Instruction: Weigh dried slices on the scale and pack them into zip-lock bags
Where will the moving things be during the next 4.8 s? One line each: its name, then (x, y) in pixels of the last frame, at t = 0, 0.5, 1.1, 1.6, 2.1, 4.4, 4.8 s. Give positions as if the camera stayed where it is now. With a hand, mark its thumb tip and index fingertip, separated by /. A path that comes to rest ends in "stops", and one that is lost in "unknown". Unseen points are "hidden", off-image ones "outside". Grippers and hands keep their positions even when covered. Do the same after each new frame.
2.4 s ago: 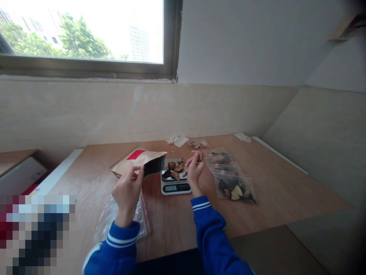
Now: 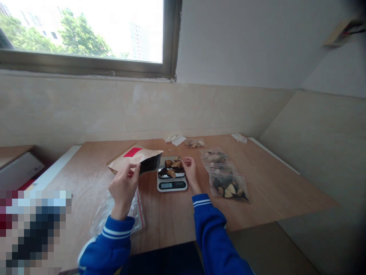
brown paper pouch with red label: (136, 159) (135, 159) (134, 159) (130, 154) (128, 152) (130, 165) (131, 164)
left hand: (138, 166)/(135, 167) (137, 166)/(134, 167) (132, 165)/(129, 167) (116, 149)/(115, 154) (111, 146)/(109, 150) (128, 185)/(127, 185) (131, 185)/(129, 186)
right hand: (182, 160)/(185, 159) (191, 163)/(189, 160) (191, 159)/(192, 156) (162, 164)/(160, 166) (181, 161)/(177, 161) unknown

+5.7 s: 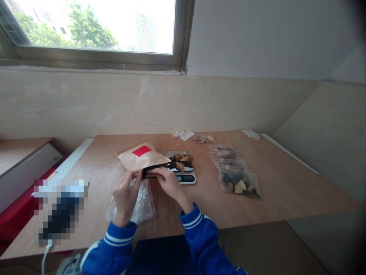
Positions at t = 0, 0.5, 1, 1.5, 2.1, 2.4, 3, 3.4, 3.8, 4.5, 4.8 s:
brown paper pouch with red label: (143, 157) (144, 152) (135, 145) (126, 141) stops
small dried slice: hidden (171, 166) (194, 163) (198, 167) (198, 167) (188, 162) hidden hidden hidden hidden hidden
dark dried slice: hidden hidden (170, 159) (170, 159) (170, 159) (167, 158) (158, 154) (167, 156) (184, 155) (202, 163) (194, 165)
left hand: (141, 173)/(140, 174) (141, 157)/(139, 159) (114, 133)/(118, 135) (143, 151)/(137, 144) (168, 162)/(168, 161) (164, 160)/(163, 159) (154, 158)/(154, 158) (161, 159)/(161, 157) (163, 160)/(164, 159) (161, 164)/(165, 164) (161, 164)/(165, 164)
right hand: (158, 174)/(147, 172) (176, 165)/(172, 164) (196, 163)/(198, 162) (198, 165)/(202, 164) (200, 167)/(202, 166) (190, 163)/(192, 161) (178, 157)/(173, 155) (169, 158)/(168, 152) (188, 156)/(185, 154) (207, 163)/(205, 162) (199, 164)/(198, 163)

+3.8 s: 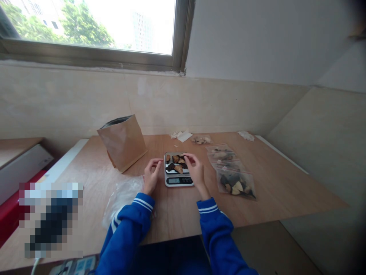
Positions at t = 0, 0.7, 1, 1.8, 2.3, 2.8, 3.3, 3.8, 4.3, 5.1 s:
clear zip-lock bag: hidden hidden hidden hidden (127, 203) (127, 202) (127, 202) (160, 191) (151, 174) (152, 172)
dark dried slice: (182, 157) (200, 165) (193, 167) (187, 166) hidden hidden hidden hidden hidden hidden
left hand: (161, 162)/(163, 161) (160, 166)/(163, 166) (160, 166)/(163, 166) (158, 167)/(162, 167) (144, 192)/(144, 191) unknown
right hand: (187, 158)/(184, 156) (205, 165)/(203, 163) (197, 166)/(196, 164) (198, 165)/(195, 164) (201, 166)/(197, 167) (196, 173)/(193, 172) (153, 212)/(148, 213) (173, 187)/(173, 195) (180, 167)/(181, 158) (184, 163)/(180, 161)

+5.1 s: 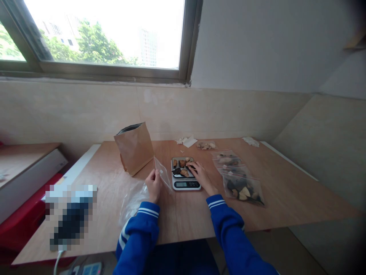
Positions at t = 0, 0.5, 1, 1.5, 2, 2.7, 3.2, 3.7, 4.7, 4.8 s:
handful of dried slices: (187, 169) (178, 160) (165, 174) (159, 169) (154, 173) stops
left hand: (157, 170)/(156, 180) (159, 171)/(158, 180) (158, 171)/(162, 179) (157, 175)/(161, 181) (149, 172)/(153, 180) (151, 172)/(154, 180) (151, 171)/(154, 180) (153, 172)/(156, 179) (148, 172)/(152, 180) (148, 172)/(152, 180)
right hand: (190, 168)/(187, 165) (179, 158)/(176, 155) (162, 174)/(159, 174) (158, 169)/(158, 169) (178, 174)/(183, 156) (186, 166)/(185, 162) (194, 160)/(190, 161) (157, 172)/(153, 170) (176, 166)/(176, 165) (178, 164)/(178, 164)

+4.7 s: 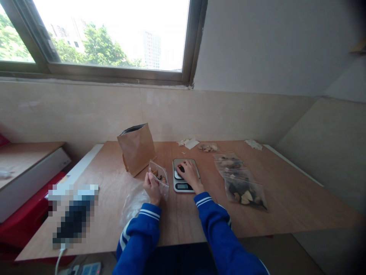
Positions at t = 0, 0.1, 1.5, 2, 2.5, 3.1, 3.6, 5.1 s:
clear zip-lock bag: (159, 177) (159, 177) hidden (161, 177) (170, 182) (180, 188) (183, 191) (184, 195)
handful of dried slices: (158, 176) (158, 176) hidden (161, 175) (170, 182) (180, 192) (182, 191) (183, 197)
handful of brown and dark dried slices: (182, 168) (182, 167) (161, 167) (161, 171) (170, 181) (180, 191) (181, 189) (182, 195)
right hand: (178, 167)/(178, 167) (179, 166)/(180, 166) (152, 166)/(157, 168) (159, 181)/(167, 165) (176, 178)/(171, 173) (198, 181)/(184, 178) (201, 182)/(197, 183) (199, 186)/(196, 186)

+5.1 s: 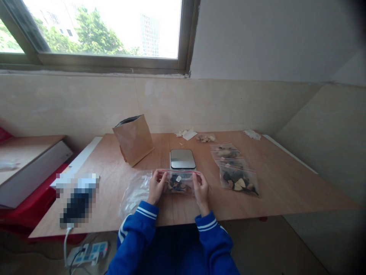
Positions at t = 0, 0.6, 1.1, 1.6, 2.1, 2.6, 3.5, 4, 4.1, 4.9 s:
left hand: (167, 173)/(166, 173) (166, 173)/(166, 173) (168, 173)/(168, 174) (170, 175)/(170, 175) (171, 176)/(171, 177) (173, 177)/(172, 178) (175, 178)/(176, 178) (177, 178)/(177, 179) (177, 178)/(177, 179) (167, 172)/(172, 177)
right hand: (194, 174)/(191, 174) (194, 174)/(192, 174) (189, 175)/(188, 174) (190, 174)/(189, 174) (187, 176)/(186, 176) (184, 177)/(184, 177) (181, 179)/(181, 179) (181, 178)/(181, 179) (180, 178)/(180, 179) (185, 175)/(182, 176)

